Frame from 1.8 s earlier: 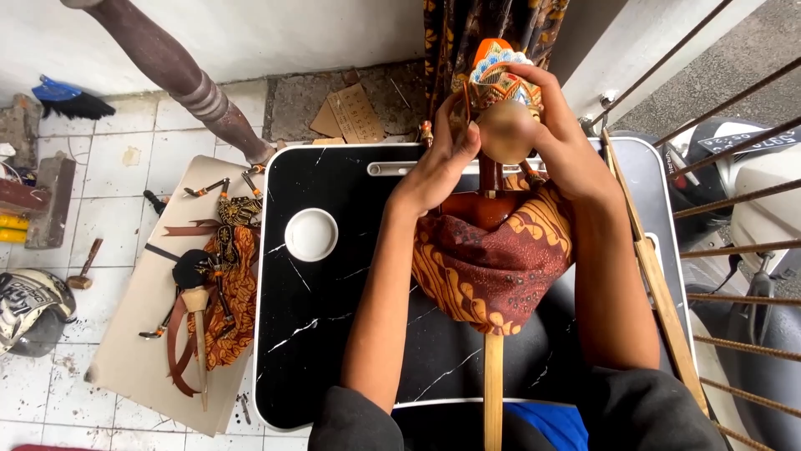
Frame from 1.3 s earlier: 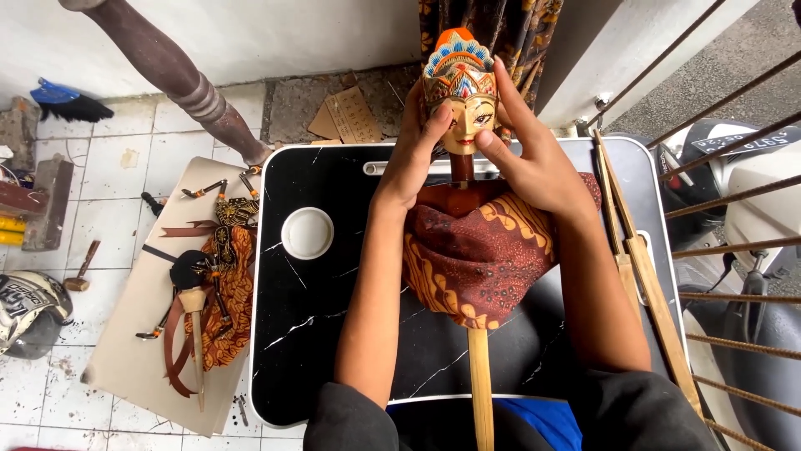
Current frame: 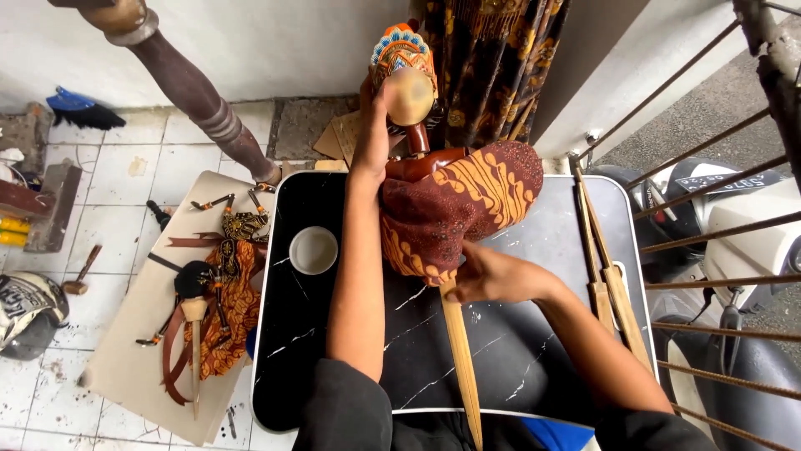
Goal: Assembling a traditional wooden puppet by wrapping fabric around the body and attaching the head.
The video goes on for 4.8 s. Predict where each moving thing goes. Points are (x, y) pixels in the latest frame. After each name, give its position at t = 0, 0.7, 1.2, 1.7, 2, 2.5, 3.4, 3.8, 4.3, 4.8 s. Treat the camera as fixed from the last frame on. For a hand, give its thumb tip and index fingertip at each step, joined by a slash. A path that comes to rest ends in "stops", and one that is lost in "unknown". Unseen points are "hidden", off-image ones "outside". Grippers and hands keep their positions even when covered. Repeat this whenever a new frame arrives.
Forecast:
wooden puppet with maroon batik skirt: (434, 192) (433, 157) (430, 158) (429, 149) (437, 150) (481, 162) (477, 217) (480, 196) (469, 195) (477, 202)
left hand: (383, 92)/(384, 68) (353, 56)/(378, 40) (346, 62)/(368, 50) (347, 45)/(369, 33) (360, 34)/(379, 15) (448, 96)/(420, 32) (459, 161)/(453, 150) (459, 138)/(450, 129) (432, 110)/(425, 107) (449, 115)/(437, 108)
right hand: (454, 302)/(439, 267) (467, 238)/(458, 241) (464, 235)/(454, 244) (461, 222)/(448, 230) (467, 226)/(460, 234) (499, 250)/(487, 257) (476, 312)/(475, 292) (502, 273)/(517, 213) (516, 316)/(512, 325) (503, 174)/(495, 160)

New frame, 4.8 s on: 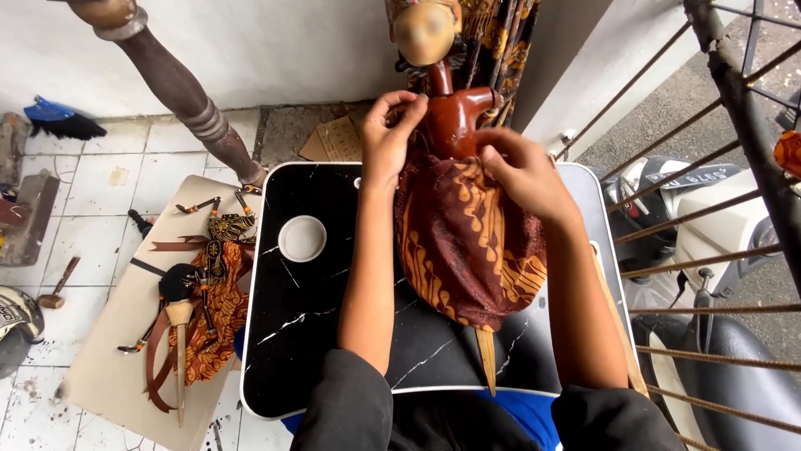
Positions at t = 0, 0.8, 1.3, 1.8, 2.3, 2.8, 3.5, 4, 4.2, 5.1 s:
wooden puppet with maroon batik skirt: (458, 182) (489, 135) (487, 142) (508, 131) (493, 118) (497, 131) (513, 143) (464, 164) (454, 162) (433, 157)
left hand: (429, 99)/(418, 94) (427, 167)/(418, 133) (408, 142)/(414, 134) (415, 177)/(418, 178) (432, 126)/(418, 86) (364, 141)/(329, 125) (439, 164)/(453, 159) (451, 91)/(456, 96) (450, 88)/(444, 94) (380, 84)/(384, 94)
right hand: (480, 153)/(474, 142) (519, 85)/(508, 88) (532, 101)/(521, 100) (571, 93)/(560, 88) (532, 89)/(522, 86) (560, 87)/(549, 82) (553, 90)/(538, 85) (472, 125)/(463, 118) (475, 126)/(458, 119) (508, 182)/(499, 181)

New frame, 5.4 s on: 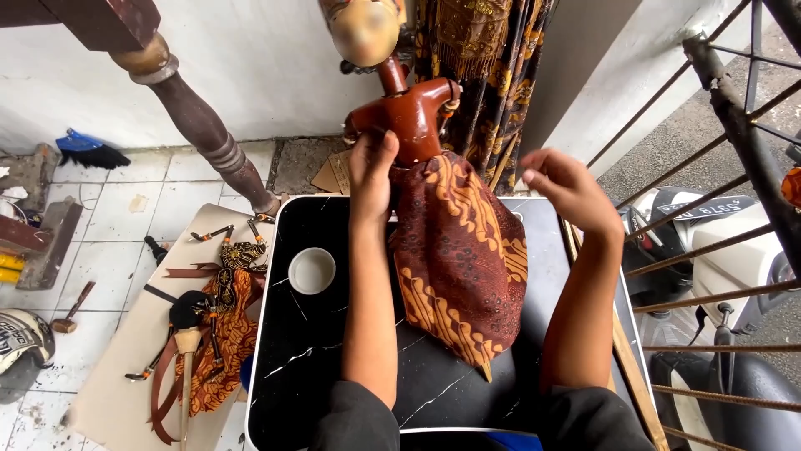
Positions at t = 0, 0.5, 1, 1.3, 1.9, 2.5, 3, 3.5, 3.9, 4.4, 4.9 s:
wooden puppet with maroon batik skirt: (436, 194) (466, 211) (470, 224) (460, 237) (451, 316) outside outside outside outside (36, 364) (123, 305)
left hand: (397, 131)/(400, 131) (442, 155)/(446, 152) (441, 168)/(435, 190) (420, 157)/(360, 90) (391, 179)/(370, 109) (175, 258)/(155, 191) outside outside outside outside (86, 282)/(87, 281)
right hand: (523, 178)/(518, 167) (506, 128)/(510, 88) (514, 104)/(492, 103) (539, 107)/(512, 96) (565, 141)/(529, 116) (388, 219)/(360, 161) outside outside outside (32, 308)/(59, 297) (114, 263)/(123, 261)

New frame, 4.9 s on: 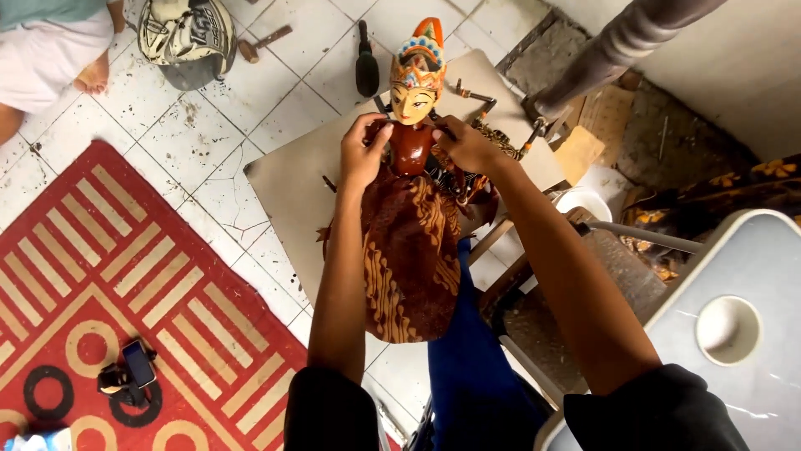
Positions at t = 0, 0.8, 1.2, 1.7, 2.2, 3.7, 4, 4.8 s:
wooden puppet with maroon batik skirt: (409, 200) (400, 188) (405, 194) (574, 364) stops
left hand: (391, 126)/(385, 119) (393, 129)/(384, 129) (396, 135)/(389, 128) (405, 117)/(403, 112) outside outside outside outside
right hand: (436, 129)/(435, 126) (426, 136)/(426, 139) (431, 149)/(429, 149) (460, 129)/(459, 128) outside outside outside outside

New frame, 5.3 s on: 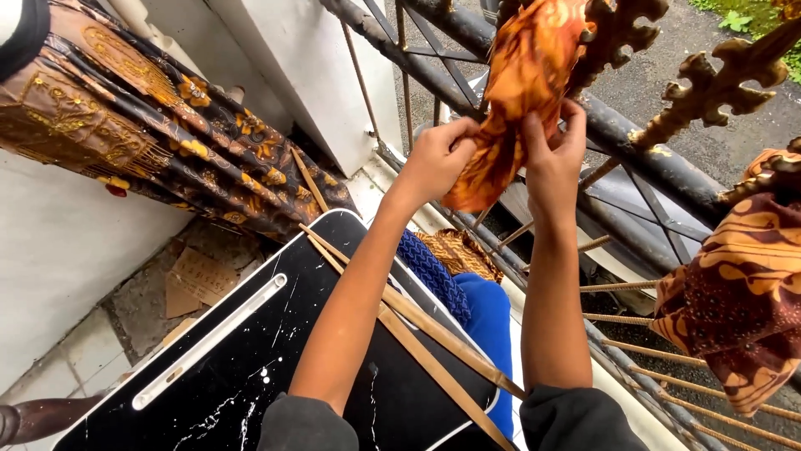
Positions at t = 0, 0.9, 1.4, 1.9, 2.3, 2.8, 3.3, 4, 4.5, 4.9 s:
orange batik drawstring skirt: (523, 88) (351, 156) (235, 289) (234, 375) (249, 374) (199, 371) (197, 386) (189, 407) (187, 397) (175, 381)
left hand: (468, 143)/(488, 137) (328, 202)/(302, 166) (191, 354)/(174, 346) (223, 405)/(215, 364) (209, 407)/(194, 372) (195, 407)/(162, 370) (161, 372)/(108, 347) (138, 450)/outside (141, 444)/(121, 386) (132, 421)/(139, 419)
right hand: (533, 109)/(546, 97) (348, 249)/(344, 206) (267, 352)/(286, 318) (223, 361)/(212, 329) (275, 343)/(252, 317) (206, 324)/(180, 327) (191, 347)/(182, 348) (279, 354)/(250, 359) (222, 360)/(233, 354) (187, 337)/(154, 315)

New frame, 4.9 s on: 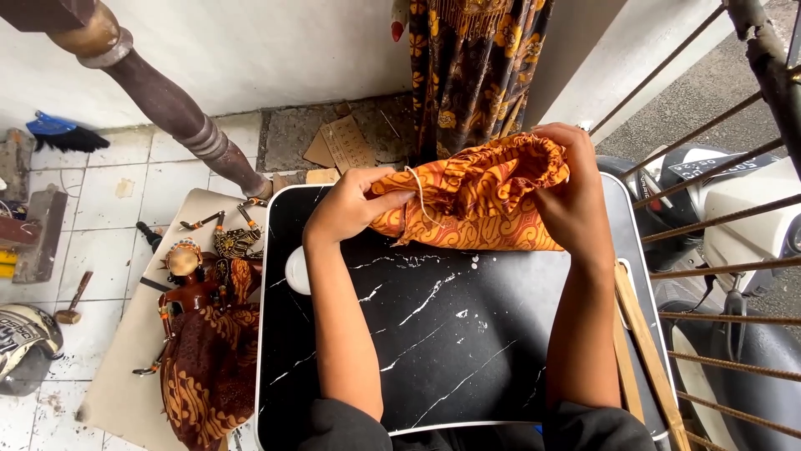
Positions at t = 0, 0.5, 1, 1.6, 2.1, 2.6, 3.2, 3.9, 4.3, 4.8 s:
orange batik drawstring skirt: (473, 197) (453, 208) (452, 218) (454, 232) stops
left hand: (413, 196)/(409, 200) (408, 191)/(400, 212) (419, 211)/(418, 201) (439, 213)/(448, 174) (450, 202)/(467, 200) (451, 220)/(453, 210) (421, 163)/(418, 128) (413, 154)/(409, 123) (456, 183)/(448, 154) (359, 130)/(358, 108)
right hand: (516, 172)/(533, 133) (489, 202)/(495, 168) (479, 190)/(473, 185) (483, 205)/(477, 206) (489, 212)/(478, 228) (487, 213)/(472, 223) (482, 214)/(468, 222) (484, 214)/(468, 222) (484, 218)/(469, 226) (491, 220)/(473, 227)

